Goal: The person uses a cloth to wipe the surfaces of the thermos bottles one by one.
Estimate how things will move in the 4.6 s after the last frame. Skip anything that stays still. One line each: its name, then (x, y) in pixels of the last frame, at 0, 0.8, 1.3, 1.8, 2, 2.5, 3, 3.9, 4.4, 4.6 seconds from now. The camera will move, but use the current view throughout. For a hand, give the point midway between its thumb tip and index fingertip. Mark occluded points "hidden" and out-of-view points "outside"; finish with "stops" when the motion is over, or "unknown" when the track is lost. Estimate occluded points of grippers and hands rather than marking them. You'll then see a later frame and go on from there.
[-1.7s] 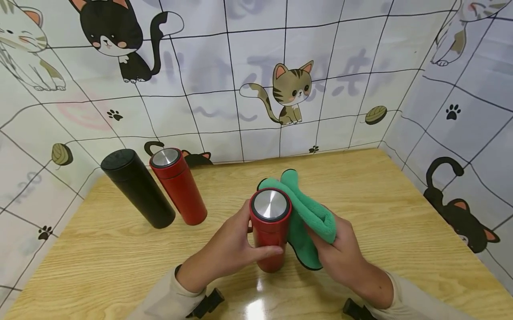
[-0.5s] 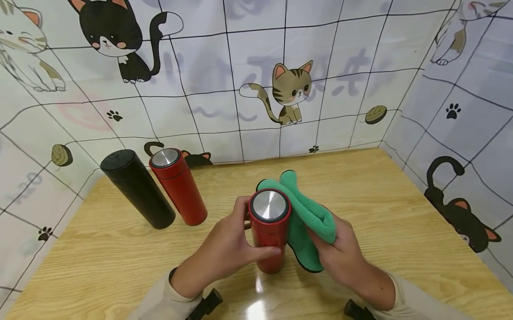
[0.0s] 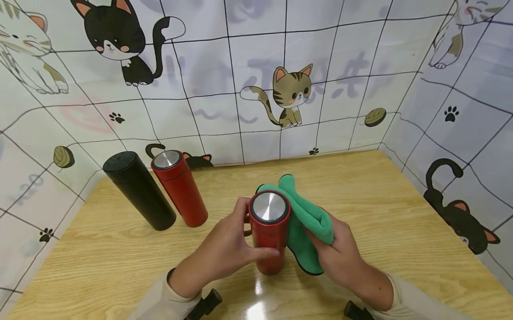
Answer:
left hand: (274, 227) (273, 227) (272, 225) (273, 225) (271, 225) (267, 231) (267, 229) (263, 231) (265, 232) (268, 232)

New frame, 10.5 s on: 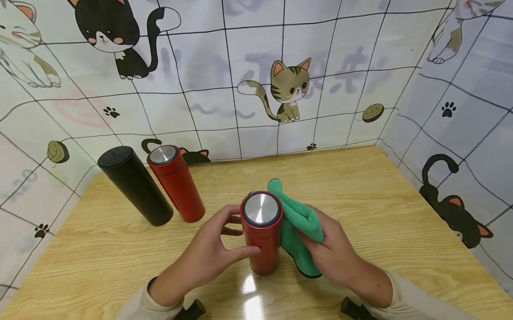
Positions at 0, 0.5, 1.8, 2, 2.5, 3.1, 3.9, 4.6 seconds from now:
red thermos with silver top: (262, 233) (261, 231) (260, 233) (259, 236) (253, 235) (244, 238) (239, 243) (239, 242)
green cloth with black trim: (297, 226) (294, 228) (292, 230) (293, 231) (301, 216) (282, 220) stops
left hand: (259, 231) (253, 226) (272, 227) (271, 228) (264, 229) (257, 230) (259, 236) (256, 231)
right hand: (294, 213) (290, 213) (284, 219) (286, 216) (302, 212) (294, 227) (297, 223) (291, 224)

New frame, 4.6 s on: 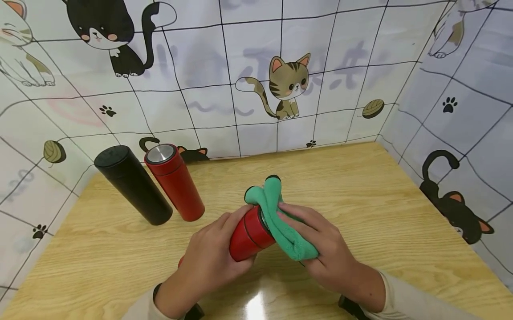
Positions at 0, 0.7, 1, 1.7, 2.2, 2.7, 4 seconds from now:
red thermos with silver top: (238, 242) (246, 239) (250, 240) (235, 235) (238, 236) (242, 241) (238, 176)
green cloth with black trim: (280, 220) (289, 240) (290, 248) (285, 245) (285, 264) (287, 265) (274, 262)
left hand: (255, 231) (258, 233) (262, 231) (251, 222) (259, 228) (259, 230) (245, 161)
right hand: (291, 224) (290, 220) (285, 222) (284, 220) (274, 231) (275, 232) (281, 228)

